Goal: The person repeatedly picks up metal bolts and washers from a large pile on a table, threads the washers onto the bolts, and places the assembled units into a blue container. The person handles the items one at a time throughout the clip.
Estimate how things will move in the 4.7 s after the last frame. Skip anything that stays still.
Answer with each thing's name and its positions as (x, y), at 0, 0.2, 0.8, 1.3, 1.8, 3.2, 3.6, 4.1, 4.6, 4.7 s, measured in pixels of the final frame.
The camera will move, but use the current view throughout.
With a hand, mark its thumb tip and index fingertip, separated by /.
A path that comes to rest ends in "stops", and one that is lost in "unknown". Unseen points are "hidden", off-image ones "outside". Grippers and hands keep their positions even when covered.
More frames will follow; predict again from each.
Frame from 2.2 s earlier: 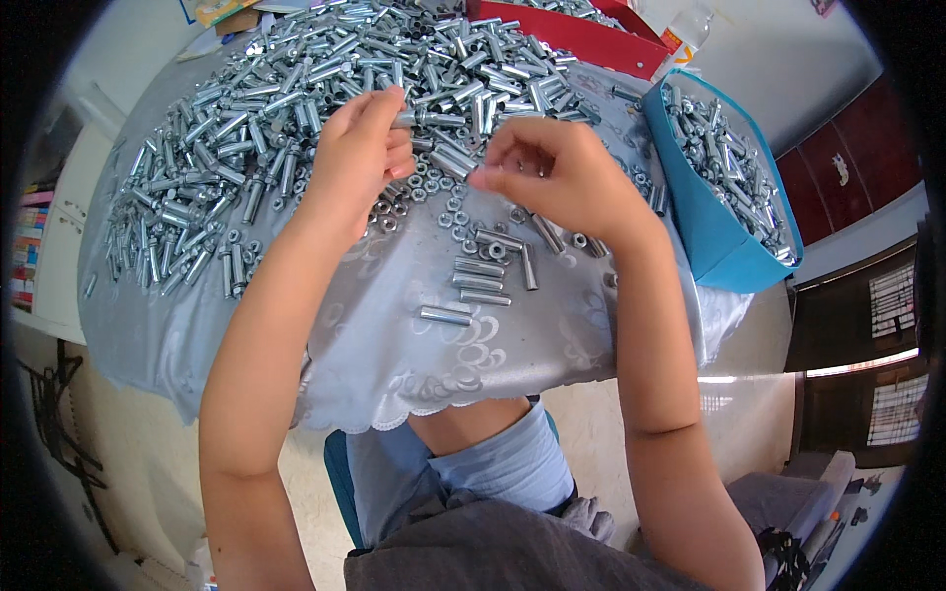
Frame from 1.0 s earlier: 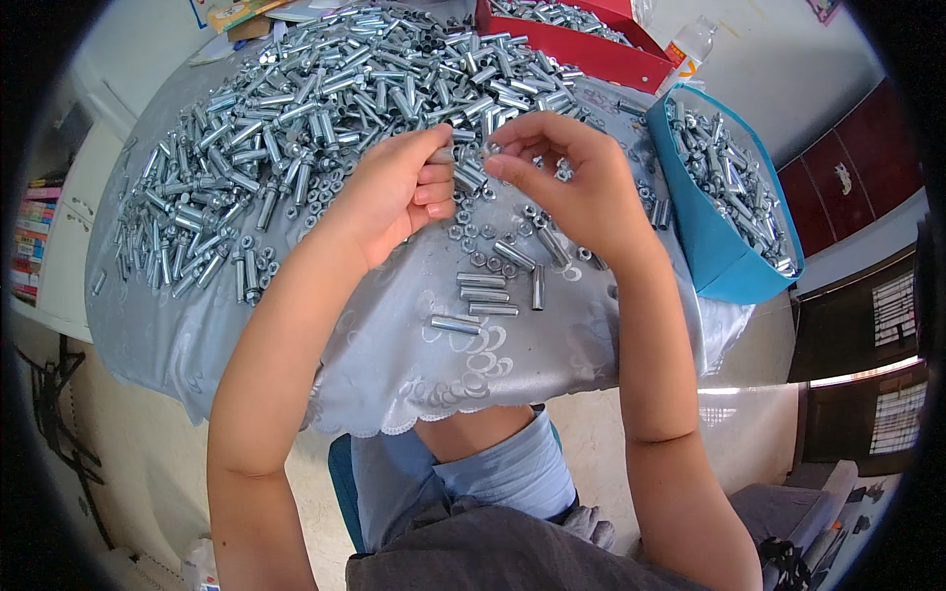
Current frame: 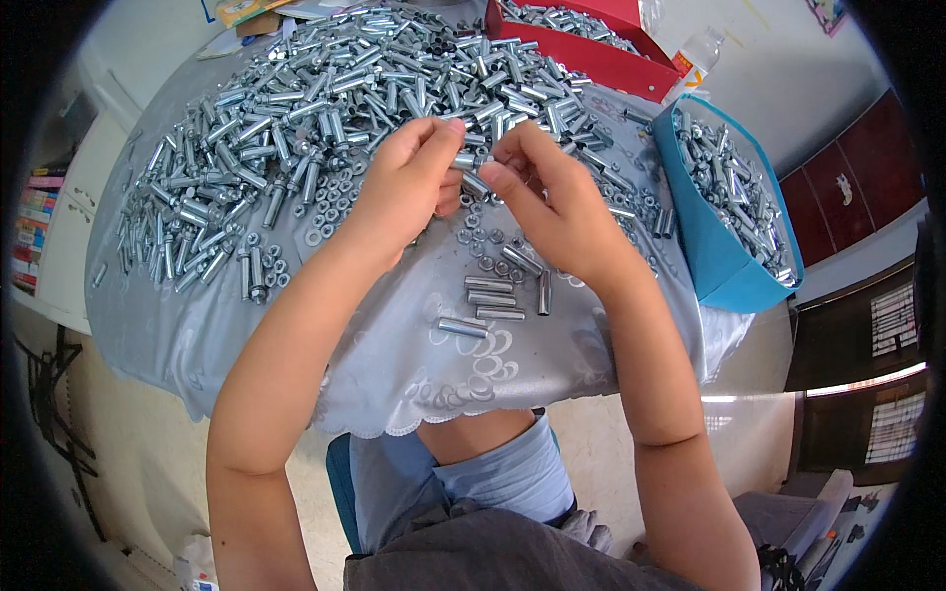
silver sleeved expansion bolt: (463, 160) (470, 159) (467, 158) (468, 163) (470, 164) (471, 166) (472, 167) (492, 181) (484, 231) (465, 178)
small silver hex nut: (488, 163) (489, 163) (491, 163) (493, 163) (490, 166) (489, 168) (498, 174) (511, 183) (502, 260) hidden
left hand: (463, 122)/(464, 148) (465, 117)/(468, 142) (465, 125)/(466, 146) (466, 126)/(467, 147) (470, 129)/(471, 149) (471, 132)/(472, 152) (472, 129)/(475, 149) (499, 166)/(494, 156) (516, 239)/(500, 241) (491, 176)/(483, 179)
right hand: (489, 171)/(507, 176) (491, 163)/(501, 184) (492, 194)/(506, 168) (491, 188)/(511, 157) (489, 191)/(510, 164) (489, 194)/(502, 163) (488, 177)/(504, 190) (512, 149)/(552, 202) (608, 97)/(584, 120) (613, 97)/(593, 119)

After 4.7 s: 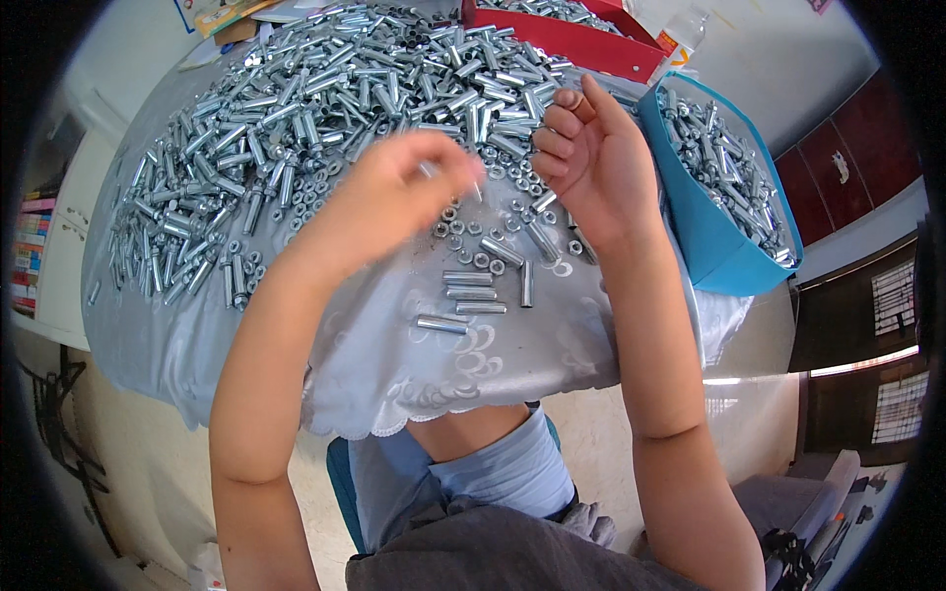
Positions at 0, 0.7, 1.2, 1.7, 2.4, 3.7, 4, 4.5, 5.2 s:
silver sleeved expansion bolt: hidden hidden hidden hidden hidden (417, 154) (413, 170) (404, 124) (412, 126)
left hand: (463, 167)/(456, 171) (409, 153)/(419, 124) (403, 166)/(406, 150) (410, 163)/(437, 145) (426, 154)/(424, 143) (431, 157)/(410, 167) (439, 178)/(412, 179) (398, 107)/(421, 125) (401, 106)/(419, 129)
right hand: (587, 76)/(567, 100) (598, 78)/(591, 96) (623, 81)/(615, 95) (501, 148)/(496, 135) (472, 162)/(483, 153) (474, 139)/(475, 138) (463, 142)/(463, 140) (432, 207)/(434, 189) (437, 203)/(436, 186)

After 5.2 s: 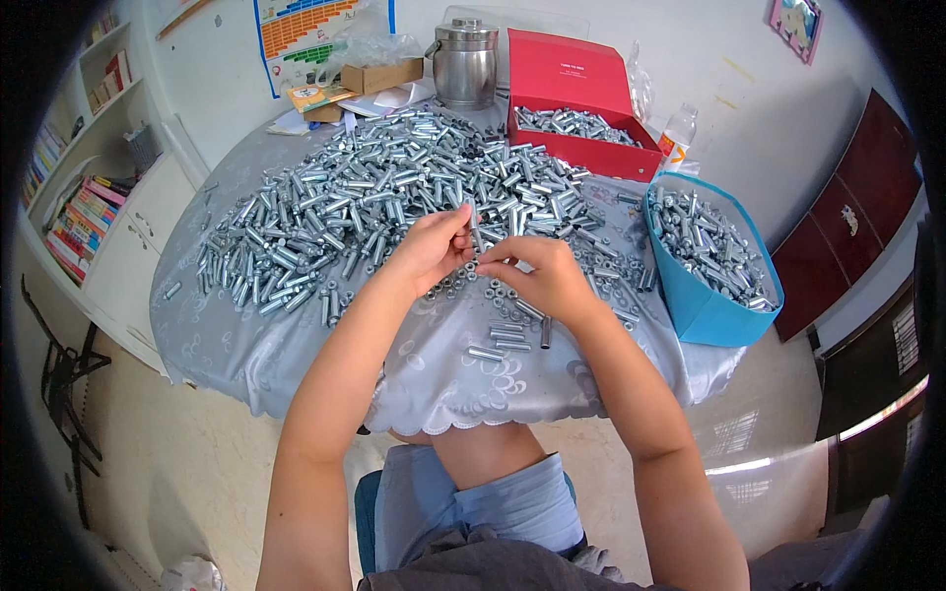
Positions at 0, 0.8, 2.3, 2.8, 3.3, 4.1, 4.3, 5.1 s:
silver sleeved expansion bolt: (473, 220) (512, 234) (484, 193) (503, 215) (492, 202) (518, 225) stops
left hand: (467, 205)/(478, 223) (504, 233)/(505, 254) (476, 207)/(478, 229) (497, 227)/(493, 232) (483, 217)/(490, 229) (508, 242)/(501, 246) (508, 239)/(498, 248) (497, 225)/(498, 252)
right hand: (488, 271)/(488, 261) (494, 262)/(519, 205) (531, 206)/(478, 235) (521, 226)/(487, 234) (515, 229)/(492, 224) (537, 213)/(522, 196) (531, 215)/(517, 199) (542, 204)/(523, 188)

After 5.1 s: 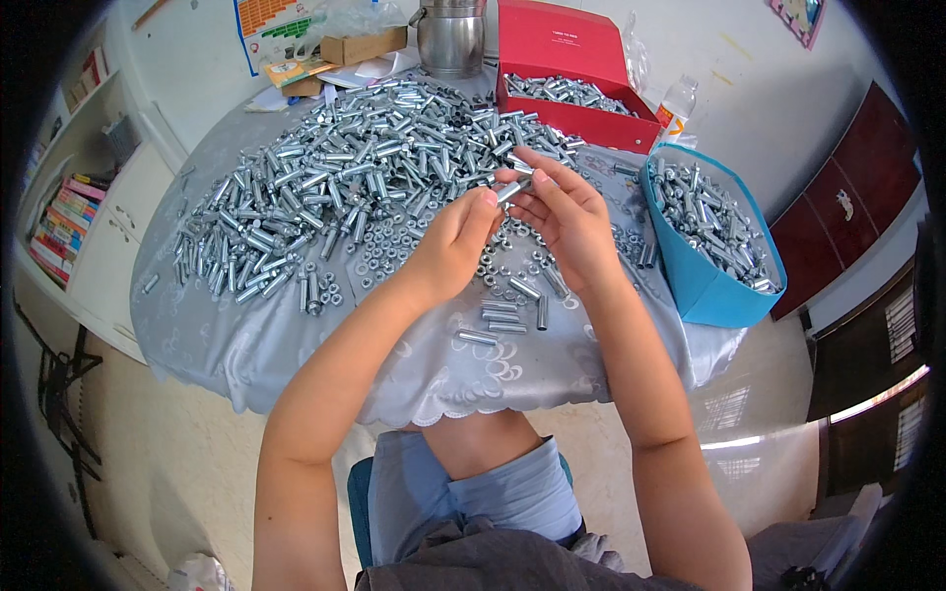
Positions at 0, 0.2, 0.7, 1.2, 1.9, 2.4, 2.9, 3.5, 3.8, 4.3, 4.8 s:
silver sleeved expansion bolt: (508, 191) (497, 191) (488, 192) (495, 199) (488, 196) (483, 194) (463, 200) (477, 207) stops
flat silver washer: hidden hidden (515, 184) (507, 194) (499, 192) (493, 191) hidden hidden hidden hidden hidden
small lock washer: hidden hidden hidden hidden hidden hidden (508, 228) (490, 191) (498, 192) (493, 194) hidden
left hand: (489, 196)/(490, 226) (478, 185)/(481, 226) (470, 178)/(466, 221) (481, 169)/(490, 227) (489, 174)/(489, 214) (476, 175)/(484, 195) (469, 179)/(471, 204) (483, 191)/(477, 208) (484, 191)/(472, 210) (482, 190)/(473, 207) (489, 189)/(487, 210)
right hand: (538, 173)/(516, 156) (527, 180)/(514, 158) (516, 189)/(514, 188) (505, 205)/(509, 190) (503, 202)/(503, 188) (513, 192)/(512, 182) (515, 234)/(512, 221) (501, 202)/(497, 198) (508, 195)/(501, 192) (498, 202)/(496, 199) (492, 210)/(492, 200)

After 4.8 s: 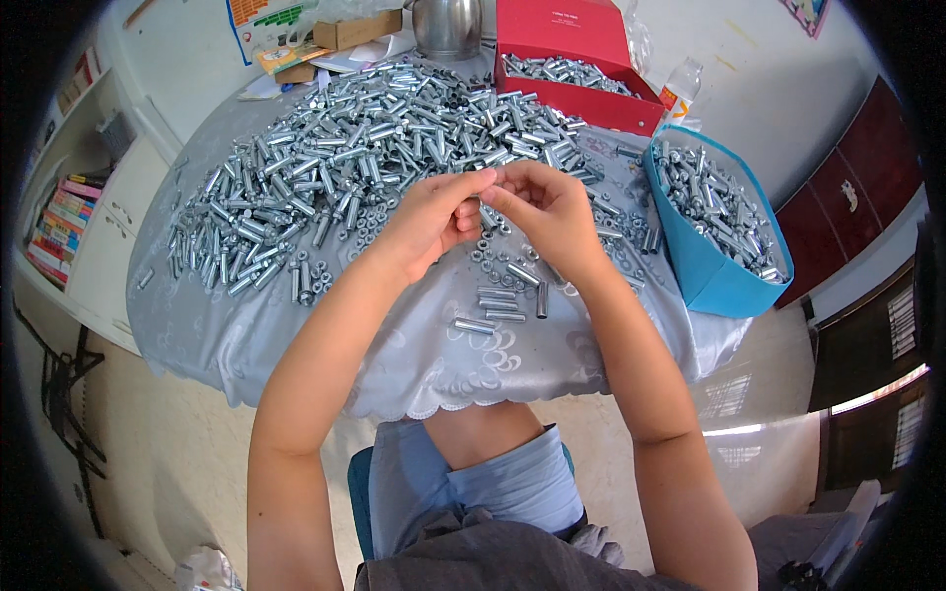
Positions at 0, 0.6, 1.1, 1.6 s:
small silver hex nut: hidden (502, 227) (500, 169) (484, 182)
right hand: (489, 193)/(489, 182) (506, 235)/(517, 223) (503, 187)/(508, 175) (491, 194)/(491, 178)

